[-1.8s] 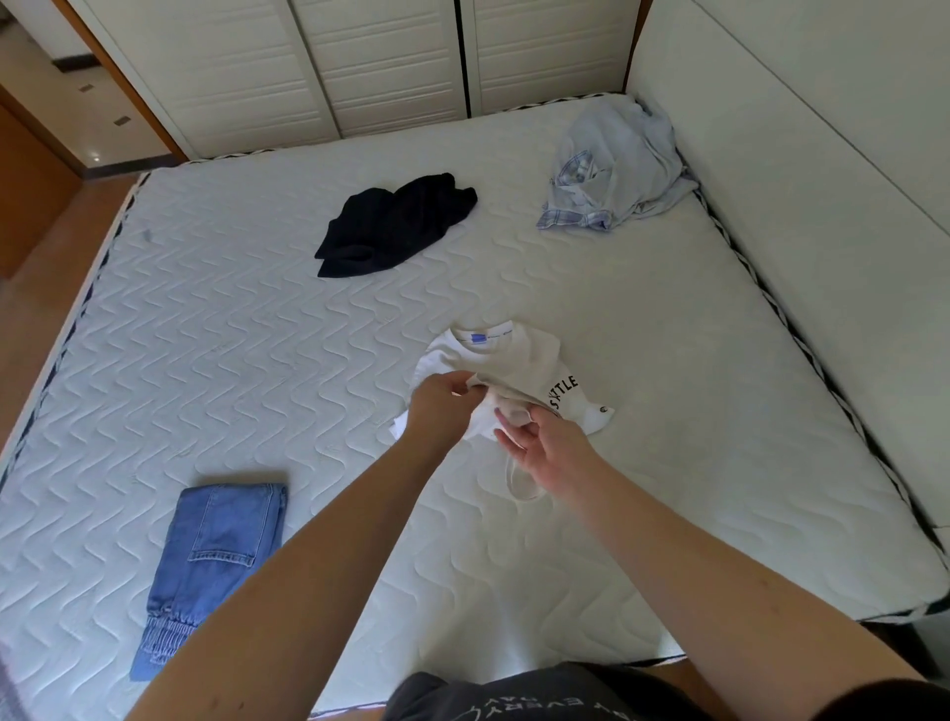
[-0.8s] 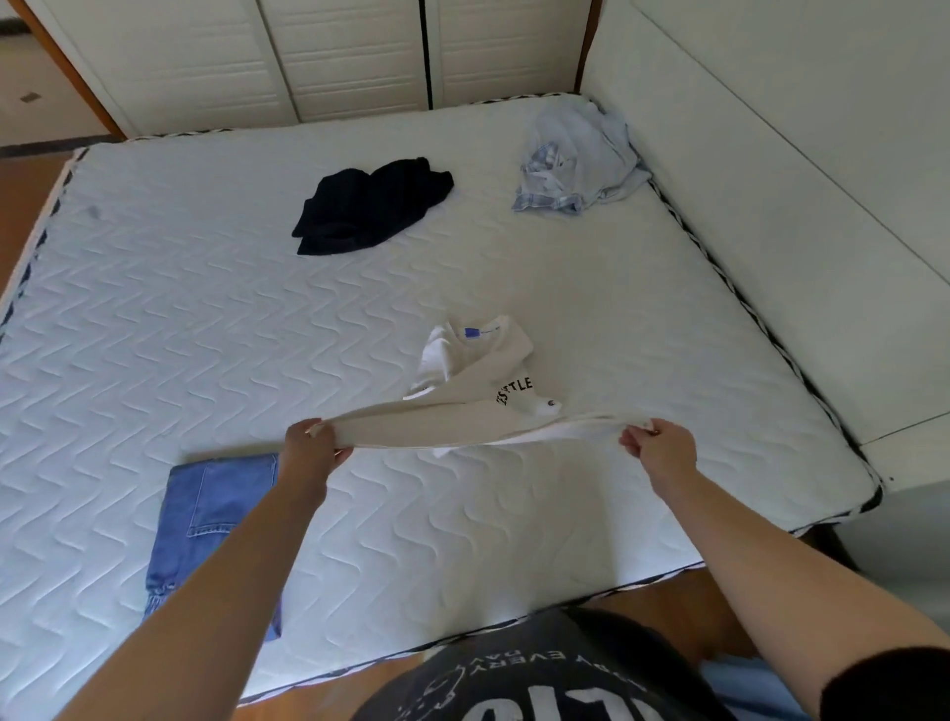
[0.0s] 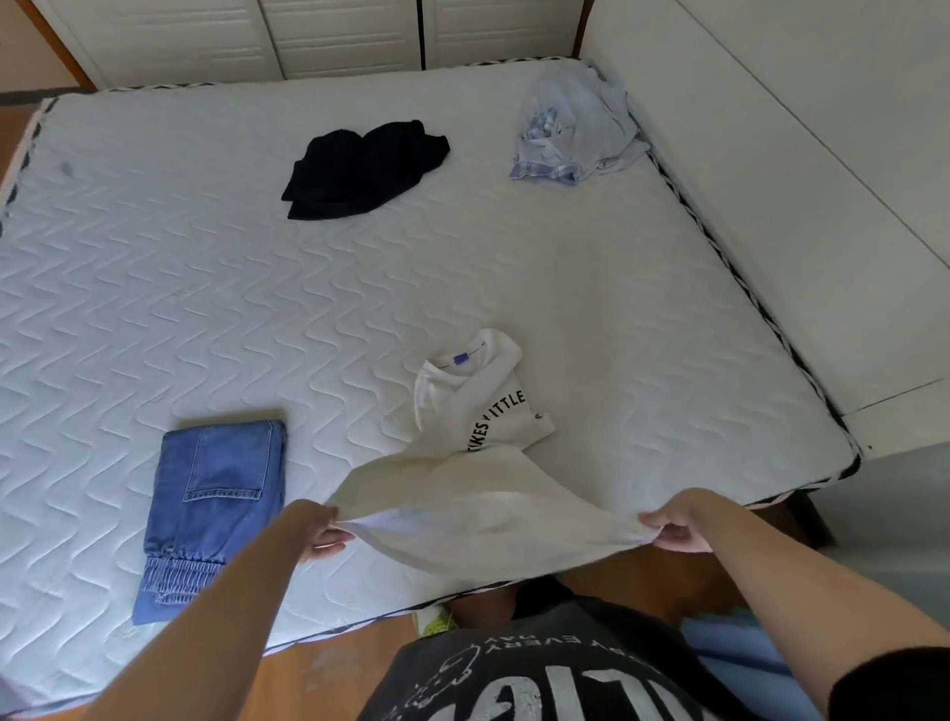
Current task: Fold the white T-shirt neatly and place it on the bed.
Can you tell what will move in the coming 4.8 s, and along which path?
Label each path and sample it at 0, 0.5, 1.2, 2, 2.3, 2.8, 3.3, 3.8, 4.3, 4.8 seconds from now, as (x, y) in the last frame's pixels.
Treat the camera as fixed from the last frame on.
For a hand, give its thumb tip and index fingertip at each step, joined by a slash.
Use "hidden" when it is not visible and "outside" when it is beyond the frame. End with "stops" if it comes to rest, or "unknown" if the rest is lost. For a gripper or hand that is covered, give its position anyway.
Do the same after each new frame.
white T-shirt with black lettering: (475, 473) (492, 386) (488, 40) (493, 376) (494, 412) (495, 419) (502, 430) stops
left hand: (336, 514)/(342, 519) (371, 280)/(380, 285) outside (376, 494)/(372, 501) (372, 564)/(369, 572) (379, 592)/(372, 607) (444, 478)/(436, 462) (525, 382)/(523, 360) (547, 336)/(549, 316) (546, 340)/(549, 319)
right hand: (639, 526)/(648, 527) (633, 279)/(627, 284) outside (669, 422)/(671, 421) (671, 489)/(677, 494) (668, 527)/(678, 528) (606, 459)/(613, 446) (573, 383)/(584, 359) (589, 319)/(597, 309) (586, 323)/(595, 315)

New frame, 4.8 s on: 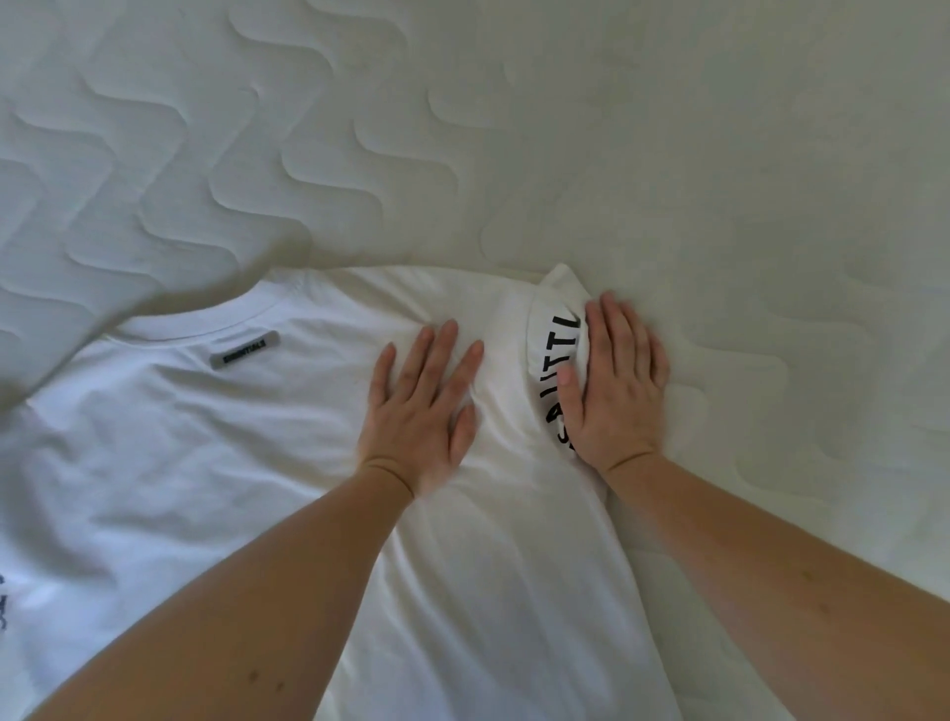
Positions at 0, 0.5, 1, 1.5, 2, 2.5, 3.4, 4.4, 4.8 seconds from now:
white T-shirt with black lettering: (389, 595) (376, 579) (382, 572) (374, 572) (379, 574) (377, 578) (384, 577) (372, 577) (372, 580)
left hand: (466, 402)/(469, 340) (464, 407)/(473, 344) (467, 405)/(435, 331) (468, 407)/(462, 338) (468, 407)/(452, 337) (468, 406)/(474, 345) stops
right hand: (567, 356)/(595, 307) (571, 358)/(593, 352) (717, 459)/(723, 498) (523, 327)/(547, 302) (600, 358)/(639, 345) (723, 382)/(768, 421) (535, 265)/(547, 260) (640, 504)/(677, 482) (660, 501)/(651, 515)

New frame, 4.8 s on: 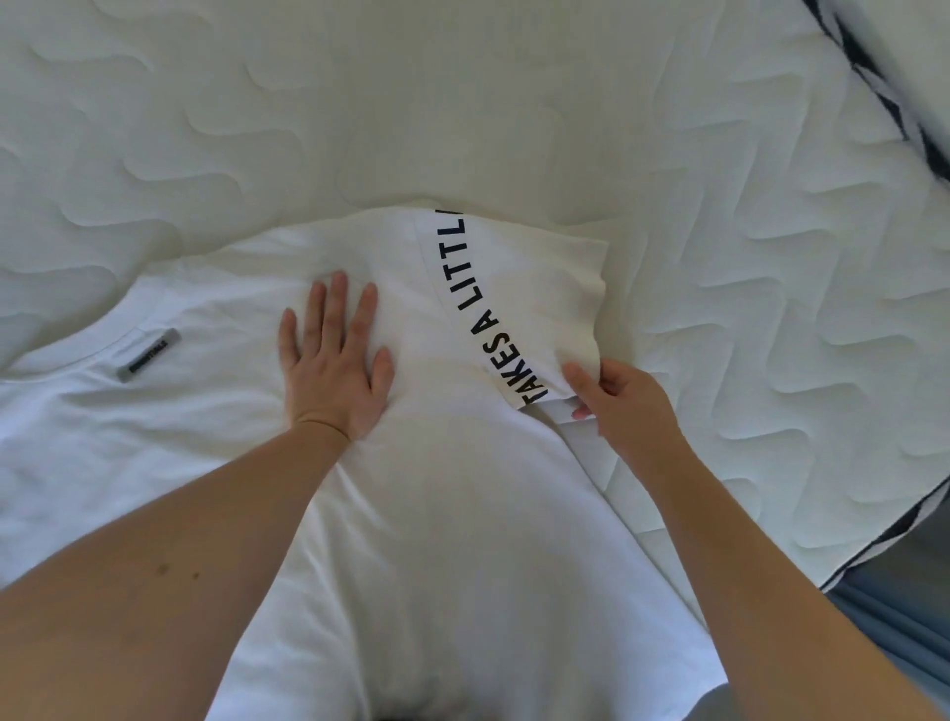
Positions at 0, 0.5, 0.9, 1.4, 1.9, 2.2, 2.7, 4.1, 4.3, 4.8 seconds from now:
white T-shirt with black lettering: (338, 528) (363, 522) (409, 532) (266, 560) (266, 560) (266, 560) (266, 560) (155, 596) (163, 588) (183, 541)
left hand: (380, 351)/(363, 291) (490, 244)/(475, 214) (561, 235)/(554, 222) (459, 342)/(473, 317) (439, 426)/(425, 367) (442, 424)/(443, 373) (359, 479)/(357, 421) outside outside outside
right hand: (564, 366)/(566, 384) (559, 374)/(582, 375) (572, 396)/(579, 417) (487, 422)/(508, 376) (500, 411)/(511, 373) (489, 406)/(503, 359) (496, 413)/(499, 365) outside outside outside

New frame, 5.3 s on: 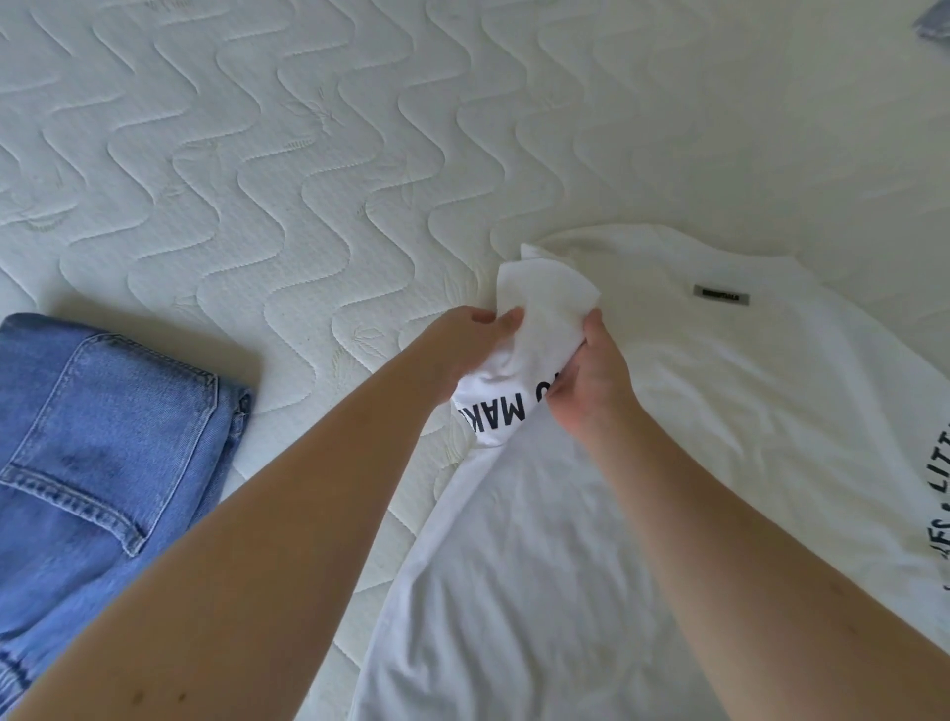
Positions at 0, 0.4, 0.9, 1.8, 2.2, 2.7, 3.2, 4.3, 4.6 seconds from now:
white T-shirt with black lettering: (705, 439) (692, 451) (673, 480) (677, 513) (677, 513) (677, 513) (659, 485) (696, 520) (719, 519)
left hand: (521, 303)/(499, 317) (349, 292)/(339, 296) (361, 369)/(355, 364) (349, 425)/(337, 425) (433, 335)/(424, 287) (473, 303)/(483, 258) (410, 310)/(391, 304) (576, 273)/(594, 250) (599, 281)/(596, 246)
right hand: (594, 309)/(544, 310) (521, 290)/(494, 287) (464, 370)/(465, 327) (482, 452)/(467, 444) (558, 353)/(545, 333) (575, 243)/(554, 235) (581, 259)/(560, 250) (659, 387)/(658, 368) (741, 374)/(748, 359)

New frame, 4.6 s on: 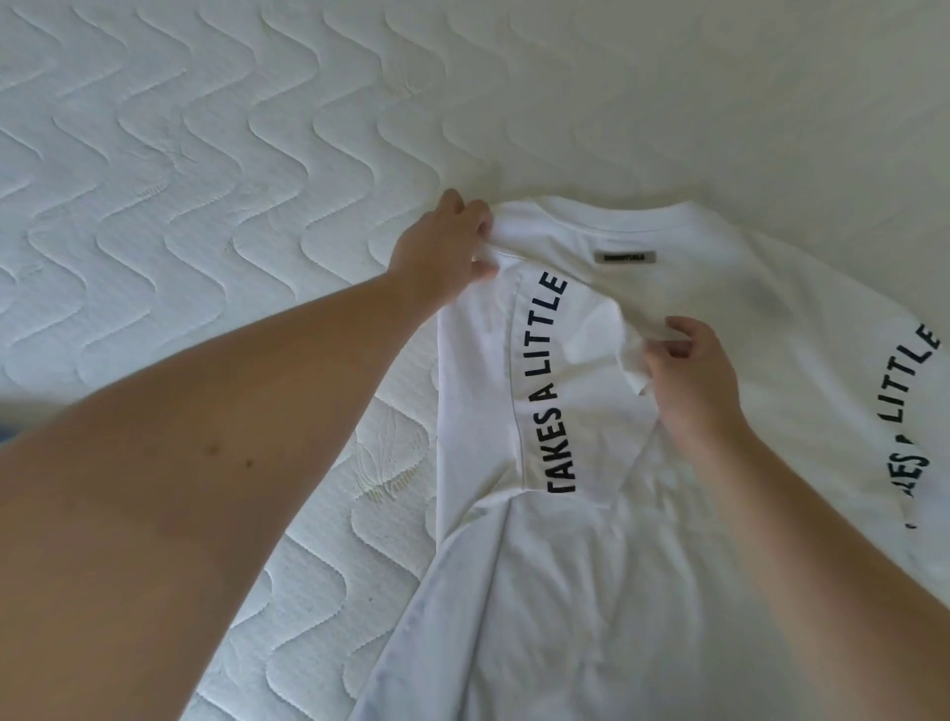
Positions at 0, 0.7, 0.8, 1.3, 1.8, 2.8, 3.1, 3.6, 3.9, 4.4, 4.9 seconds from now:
white T-shirt with black lettering: (668, 491) (656, 551) (655, 581) (686, 544) (688, 578) (691, 618) (697, 655) (693, 673) (695, 675) (697, 684) (696, 691)
left hand: (491, 268)/(482, 231) (459, 541)/(433, 538) (453, 609)/(428, 575) outside/(565, 718) outside outside outside outside outside outside outside
right hand: (652, 339)/(662, 320) (648, 399)/(668, 405) (599, 452)/(609, 464) (584, 592)/(565, 631) (513, 704)/outside outside outside outside outside outside outside

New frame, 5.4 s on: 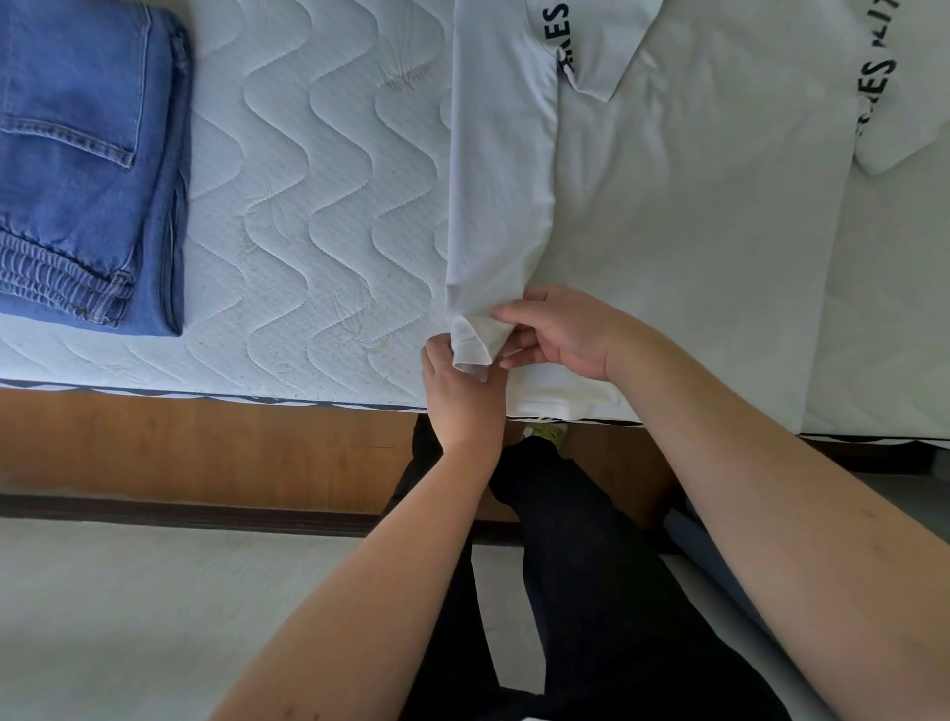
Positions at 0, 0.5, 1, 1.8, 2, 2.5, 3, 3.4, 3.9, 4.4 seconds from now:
white T-shirt with black lettering: (653, 166) (657, 169) (654, 170) (654, 162) (658, 163) (651, 150) (658, 117) (658, 117) (658, 117) (683, 58)
left hand: (498, 355)/(460, 344) (447, 409)/(452, 392) (453, 391)/(430, 377) (424, 416)/(432, 413) (430, 368)/(432, 364) (454, 359)/(439, 363) (438, 312)/(420, 321) (501, 170)/(499, 128) outside outside
right hand: (489, 314)/(479, 319) (542, 368)/(540, 366) (520, 374)/(519, 379) (523, 386)/(541, 402) (530, 330)/(547, 352) (518, 361)/(535, 382) (541, 298)/(556, 327) (591, 158)/(600, 151) outside outside

